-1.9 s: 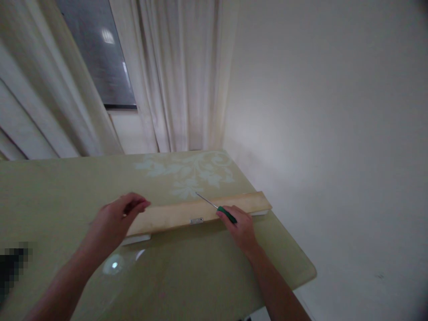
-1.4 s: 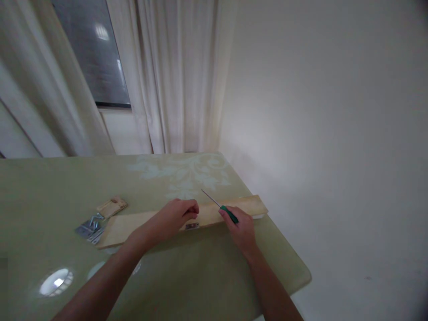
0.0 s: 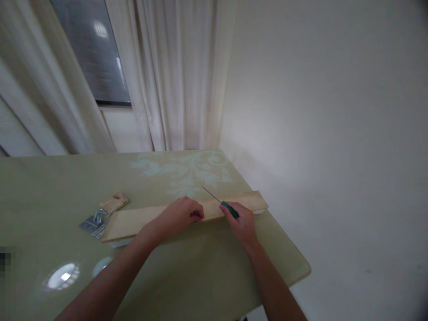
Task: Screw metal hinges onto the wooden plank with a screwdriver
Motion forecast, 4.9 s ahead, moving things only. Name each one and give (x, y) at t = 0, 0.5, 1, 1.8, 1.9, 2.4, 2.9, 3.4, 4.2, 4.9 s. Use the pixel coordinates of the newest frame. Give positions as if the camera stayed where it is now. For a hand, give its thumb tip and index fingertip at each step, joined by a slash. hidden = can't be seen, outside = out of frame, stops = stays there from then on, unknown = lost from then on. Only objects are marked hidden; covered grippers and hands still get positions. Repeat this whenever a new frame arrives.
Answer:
green-handled screwdriver: (222, 203) (227, 199) (231, 202) (202, 187) (200, 188) (199, 191) (203, 192) (202, 191) (201, 195) (202, 204)
left hand: (197, 218)/(202, 224) (197, 218)/(203, 214) (199, 217)/(201, 218) (199, 216)/(197, 218) (199, 216)/(197, 218) (199, 216)/(197, 219) (198, 218)/(198, 219) (199, 221)/(197, 218) (201, 222)/(198, 210) (200, 222)/(197, 210)
right hand: (222, 206)/(221, 206) (231, 206)/(229, 199) (238, 191)/(245, 187) (195, 177)/(196, 177) (194, 180)/(193, 179) (189, 183)/(189, 184) (192, 187)/(191, 173) (197, 189)/(185, 167) (195, 197)/(202, 179) (195, 195)/(209, 183)

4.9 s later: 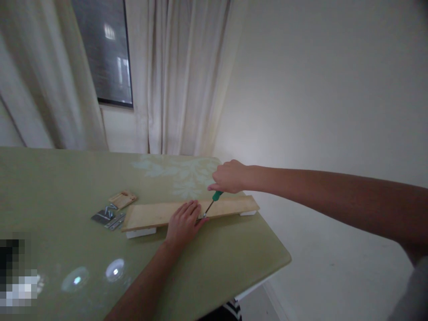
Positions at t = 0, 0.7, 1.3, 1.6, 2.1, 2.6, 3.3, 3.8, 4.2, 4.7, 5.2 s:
right hand: (209, 192)/(219, 184) (211, 203)/(211, 191) (222, 195)/(214, 187) (216, 197)/(213, 184) (219, 193)/(215, 183) (214, 198)/(213, 186) (207, 196)/(213, 186) (213, 199)/(211, 188) (213, 199)/(224, 193) (215, 201)/(225, 197) (215, 198)/(218, 196)

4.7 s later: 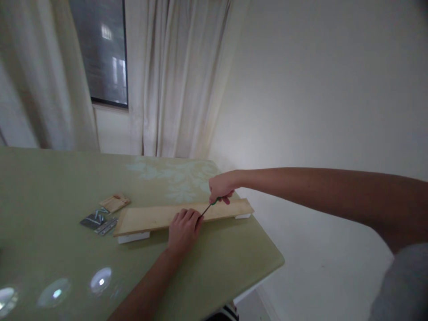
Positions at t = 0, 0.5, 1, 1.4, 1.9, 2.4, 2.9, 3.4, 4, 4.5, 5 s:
right hand: (210, 204)/(220, 200) (211, 202)/(214, 199) (209, 199)/(212, 197) (213, 207)/(206, 204) (215, 205)/(211, 203) (212, 203)/(211, 199) (209, 203)/(213, 199) (211, 203)/(215, 197) (205, 203)/(214, 196) (206, 203)/(214, 196) (212, 203)/(218, 194)

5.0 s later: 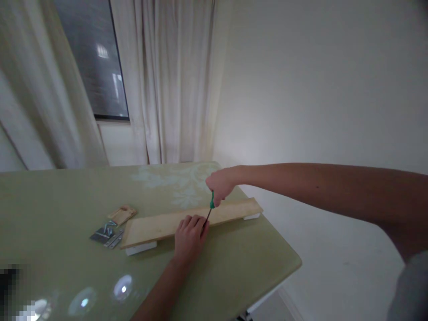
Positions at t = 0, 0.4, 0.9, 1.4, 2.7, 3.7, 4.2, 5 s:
green-handled screwdriver: (212, 204) (213, 206) (211, 206) (211, 203) (214, 204) (202, 199) (194, 196) (209, 203)
right hand: (216, 207)/(221, 196) (210, 201)/(217, 195) (214, 207)/(213, 202) (217, 197)/(210, 194) (200, 191)/(204, 187) (192, 184)/(196, 193) (195, 196)/(188, 199) (210, 200)/(203, 190)

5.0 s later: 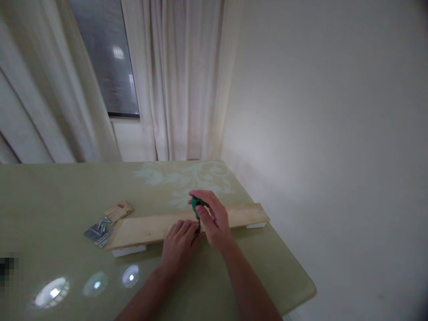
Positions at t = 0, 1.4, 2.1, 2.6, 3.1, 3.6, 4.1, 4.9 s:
green-handled screwdriver: (197, 210) (209, 209) (209, 209) (212, 211) (210, 208) (208, 207) (207, 211) (212, 208)
right hand: (199, 207)/(191, 194) (212, 201)/(209, 188) (202, 204)/(205, 195) (206, 203)/(209, 194) (209, 203)/(211, 191) (207, 205)/(206, 191) (210, 204)/(207, 191) (206, 201)/(213, 193)

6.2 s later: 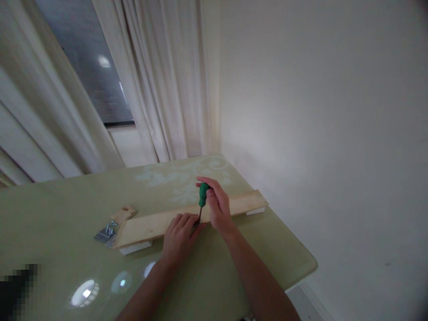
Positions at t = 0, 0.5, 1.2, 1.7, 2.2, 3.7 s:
green-handled screwdriver: (202, 201) (198, 196) (200, 195) (192, 193) stops
left hand: (201, 224)/(199, 220) (178, 231)/(182, 220) (176, 236)/(184, 224) stops
right hand: (210, 190)/(200, 181) (194, 193)/(187, 189) (189, 198)/(201, 192) (184, 194)/(193, 193) (179, 189)/(197, 189) (186, 188)/(191, 188)

